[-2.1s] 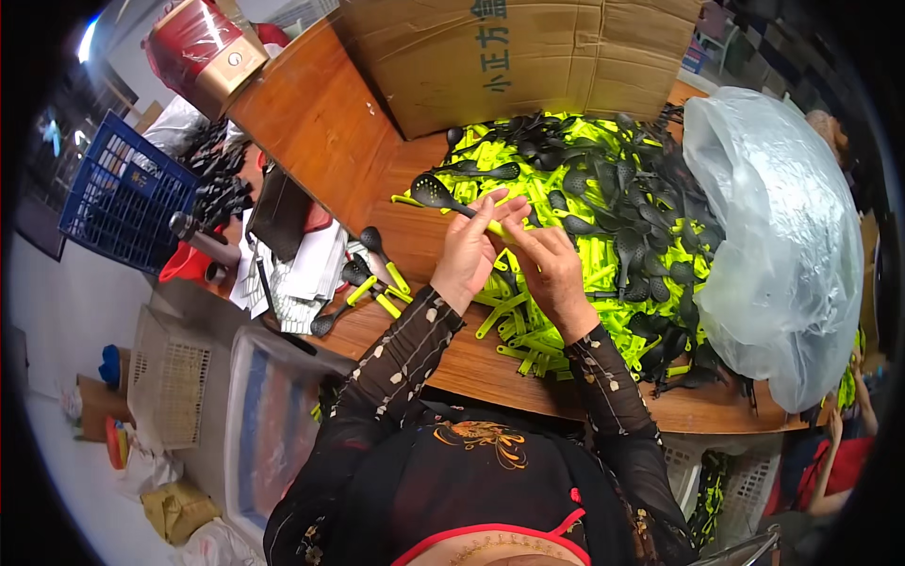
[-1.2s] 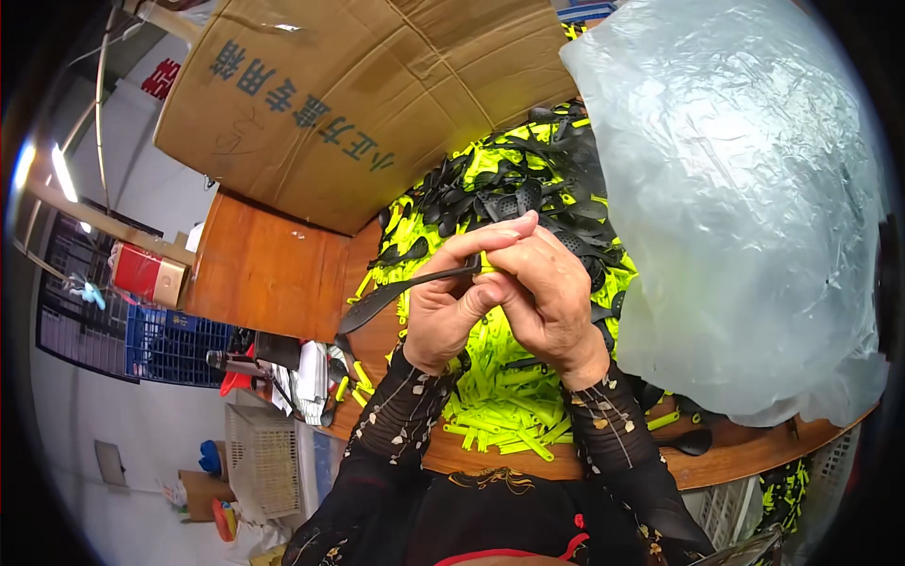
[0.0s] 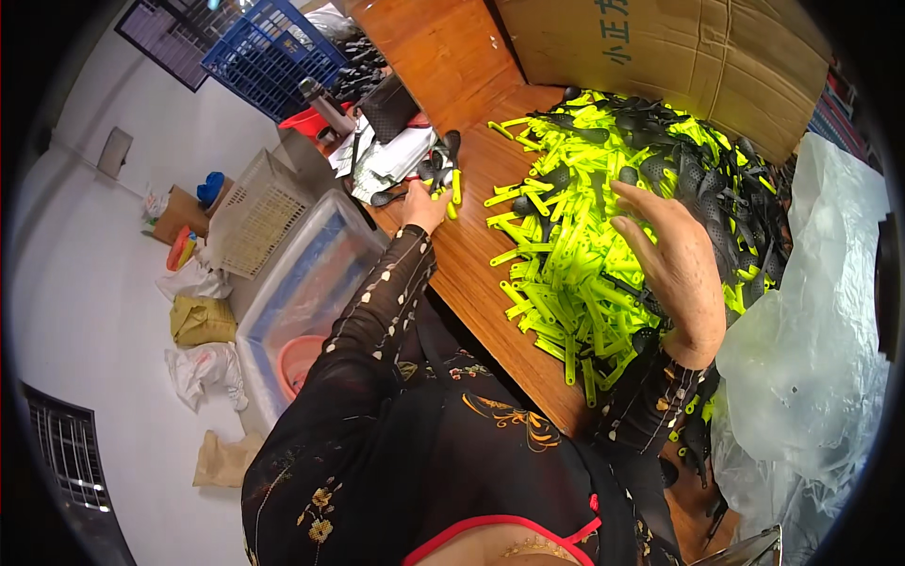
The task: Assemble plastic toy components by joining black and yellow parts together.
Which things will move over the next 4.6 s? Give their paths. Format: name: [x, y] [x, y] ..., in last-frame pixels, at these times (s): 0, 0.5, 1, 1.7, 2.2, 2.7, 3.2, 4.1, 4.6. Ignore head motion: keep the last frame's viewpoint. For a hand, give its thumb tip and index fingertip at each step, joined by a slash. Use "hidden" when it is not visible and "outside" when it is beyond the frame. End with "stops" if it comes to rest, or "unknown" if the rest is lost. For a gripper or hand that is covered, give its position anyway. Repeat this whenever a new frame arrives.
black slotted toy spoon with yellow handle: [433, 190] [431, 198] [407, 213] hidden hidden hidden hidden hidden hidden
black slotted toy spoon with yellow handle: [455, 166] [455, 166] [455, 166] [457, 163] [448, 150] [462, 142] [395, 191] [366, 194] [405, 206]
black slotted toy spoon with yellow handle: [448, 191] [448, 191] [448, 191] [448, 191] [448, 191] [448, 191] [448, 191] [448, 191] [479, 179]
black slotted toy spoon with yellow handle: [403, 188] [403, 188] [398, 224] hidden hidden hidden hidden hidden hidden
black slotted toy spoon with yellow handle: [436, 195] [437, 202] [417, 206] hidden hidden hidden hidden hidden hidden
left hand: [454, 191]/[425, 187] [448, 202]/[442, 198] [419, 221]/[423, 221] [398, 286]/[383, 285] [455, 160]/[473, 157] [486, 157]/[502, 158] [390, 192]/[404, 190] [396, 204]/[397, 201] [422, 202]/[425, 206]
right hand: [623, 224]/[623, 186] [547, 247]/[545, 221] [505, 277]/[496, 257] [460, 186]/[473, 175] [493, 176]/[490, 167] [492, 182]/[500, 169] [455, 212]/[462, 205] [413, 220]/[417, 207] [482, 183]/[492, 174]

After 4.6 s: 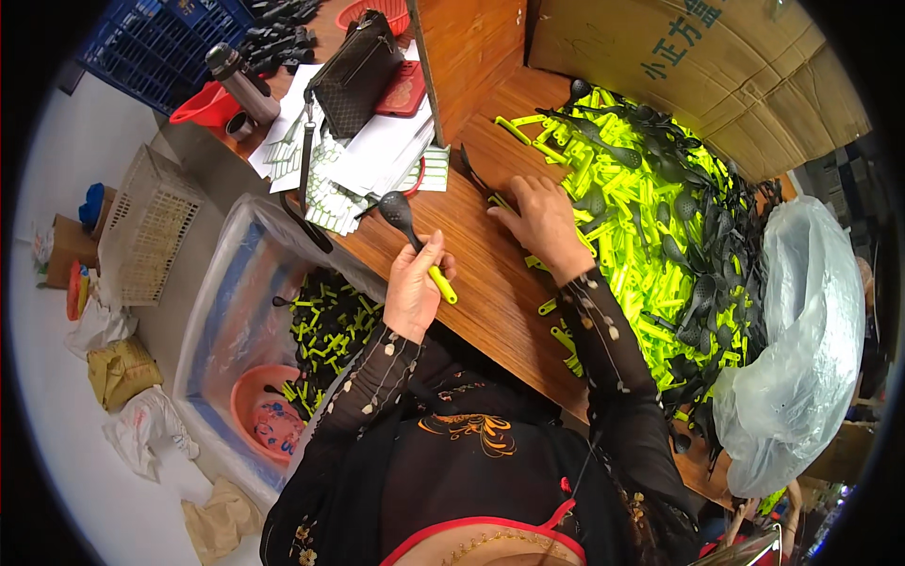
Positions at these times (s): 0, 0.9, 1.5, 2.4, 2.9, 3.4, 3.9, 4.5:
black slotted toy spoon with yellow handle: [421, 252] [456, 275] [468, 302] [519, 316] [500, 288] [474, 299] [475, 302] [409, 305]
black slotted toy spoon with yellow handle: [488, 194] [491, 259] [496, 290] [573, 330] [533, 277] [506, 287] [508, 290] [426, 282]
left hand: [430, 235]/[433, 240] [512, 267]/[507, 257] [512, 308]/[515, 286] [559, 315]/[565, 306] [539, 281]/[548, 270] [508, 288]/[519, 274] [510, 290]/[520, 282] [429, 283]/[434, 272]
right hand: [500, 205]/[513, 193] [509, 294]/[517, 270] [545, 310]/[545, 291] [613, 382]/[611, 362] [726, 413]/[730, 403] [727, 427]/[736, 426] [756, 384]/[758, 380] [671, 410]/[680, 383]

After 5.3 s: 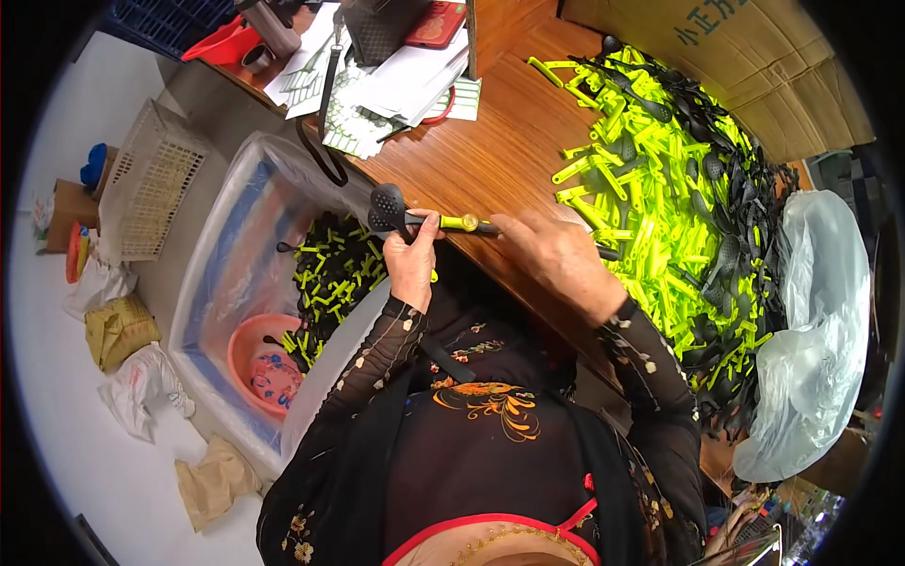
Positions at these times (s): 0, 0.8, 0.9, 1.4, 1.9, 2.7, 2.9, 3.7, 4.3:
black slotted toy spoon with yellow handle: [407, 238] [411, 233] [409, 232] [406, 234] [404, 214] [409, 217] [403, 226] [445, 231] [449, 230]
black slotted toy spoon with yellow handle: [431, 221] [433, 214] [433, 213] [428, 210] [412, 188] [420, 182] [411, 190] [476, 197] [478, 200]
small hammer with black grip: [523, 235] [531, 228] [540, 218] [553, 224] [539, 243] [544, 199] [556, 208] stops
yellow plastic handle half: hidden hidden hidden hidden [463, 221] [463, 221] [462, 221] [514, 200] [514, 206]
left hand: [432, 214]/[433, 215] [436, 207]/[433, 209] [433, 207]/[431, 209] [431, 206]/[429, 207] [402, 187]/[410, 177] [412, 176]/[416, 186] [401, 179]/[407, 195] [478, 190]/[491, 188] [494, 201]/[493, 188]
right hand: [518, 240]/[501, 219] [513, 231]/[509, 212] [528, 227]/[525, 207] [544, 227]/[539, 213] [529, 243]/[522, 218] [544, 191]/[544, 164] [492, 226]/[484, 206] [534, 222]/[529, 193] [546, 225]/[524, 201]

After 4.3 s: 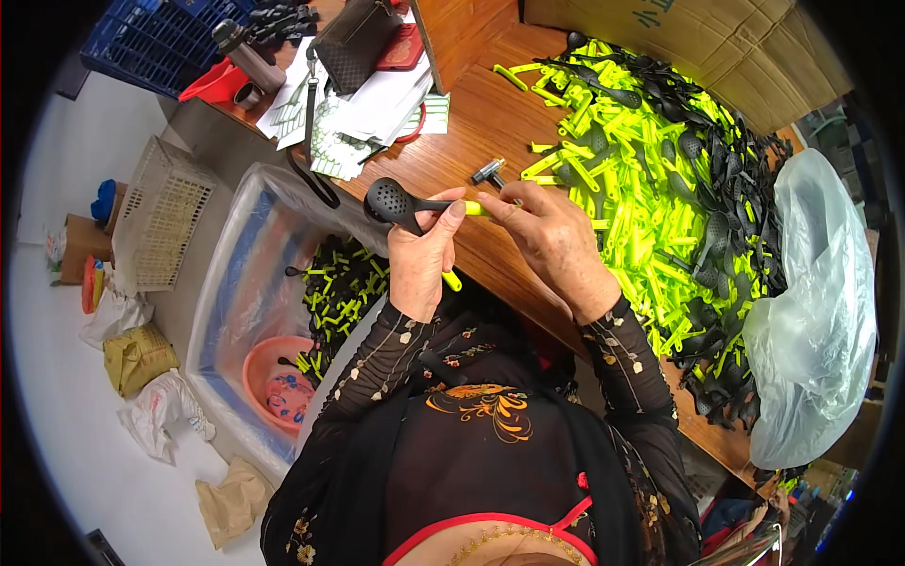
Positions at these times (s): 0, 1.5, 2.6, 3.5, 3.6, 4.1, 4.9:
black slotted toy spoon with yellow handle: [421, 238] [406, 260] [428, 247] [391, 265] [386, 276] stops
black slotted toy spoon with yellow handle: [445, 207] [444, 230] [462, 222] [436, 244] [417, 246] [408, 241] [409, 242]
small hammer with black grip: [515, 201] [515, 201] [515, 201] [515, 201] [515, 201] [518, 204] [461, 245]
yellow plastic handle half: [478, 208] [494, 235] [495, 236] [465, 250] [446, 245] [440, 235] [439, 232]
left hand: [459, 206]/[461, 194] [467, 240]/[453, 208] [476, 226]/[475, 204] [418, 234]/[422, 232] [402, 239]/[407, 238] stops
right hand: [514, 223]/[487, 202] [511, 251]/[511, 236] [495, 243]/[490, 247] [488, 260]/[488, 274] [468, 249]/[481, 247] [545, 237]/[542, 212] [502, 273]/[483, 238]

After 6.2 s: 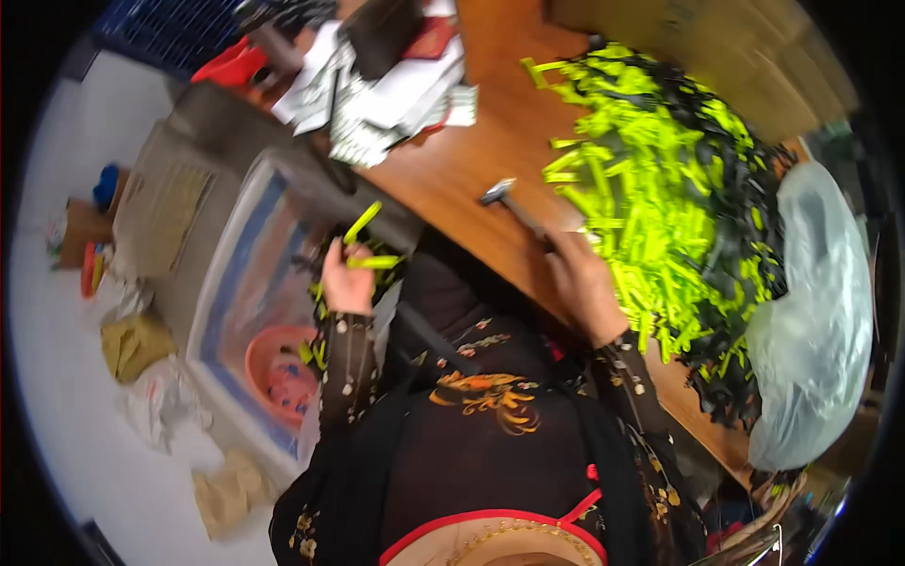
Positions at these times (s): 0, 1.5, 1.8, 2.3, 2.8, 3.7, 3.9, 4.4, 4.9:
black slotted toy spoon with yellow handle: [348, 262] [376, 210] [370, 203] hidden hidden hidden hidden hidden hidden
black slotted toy spoon with yellow handle: [346, 238] [367, 181] [360, 175] hidden hidden hidden hidden hidden hidden
small hammer with black grip: [532, 226] [461, 217] [476, 204] [504, 216] [531, 208] [523, 199] stops
yellow plastic handle half: [363, 221] [383, 160] [378, 153] hidden hidden hidden hidden hidden hidden
left hand: [335, 237]/[341, 244] [348, 191]/[360, 187] [342, 187]/[354, 181] [362, 161]/[377, 159] [417, 150]/[415, 131] [583, 243]/[612, 221] outside/[786, 504] unknown
right hand: [554, 258]/[550, 226] [494, 242]/[469, 212] [504, 230]/[483, 201] [510, 236]/[509, 206] [551, 254]/[550, 230] [607, 256]/[616, 234] [606, 254]/[614, 232] [610, 261]/[616, 235] [611, 258]/[623, 236]

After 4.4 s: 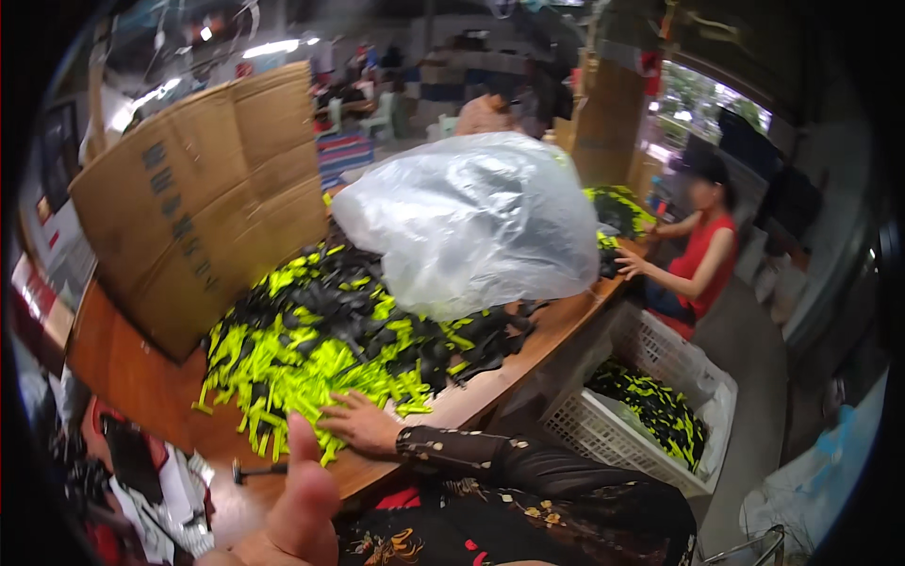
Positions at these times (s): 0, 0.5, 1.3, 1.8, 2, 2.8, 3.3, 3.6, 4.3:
black slotted spoon head: hidden hidden [286, 304] [272, 392] [256, 423] [263, 433] [248, 428] [247, 427] [254, 424]
left hand: outside/[179, 517] outside/[115, 475] [297, 422]/[298, 415] [280, 400]/[288, 391] [266, 422]/[267, 417] [274, 428]/[274, 420] [262, 420]/[262, 413] [260, 421]/[260, 414] [271, 418]/[273, 409]
right hand: [339, 432]/[321, 421] [338, 430]/[323, 416] [288, 315]/[284, 287] [280, 373]/[266, 360] [317, 394]/[309, 391] [284, 394]/[281, 387] [298, 410]/[290, 406] [299, 413]/[293, 410] [292, 420]/[294, 417]

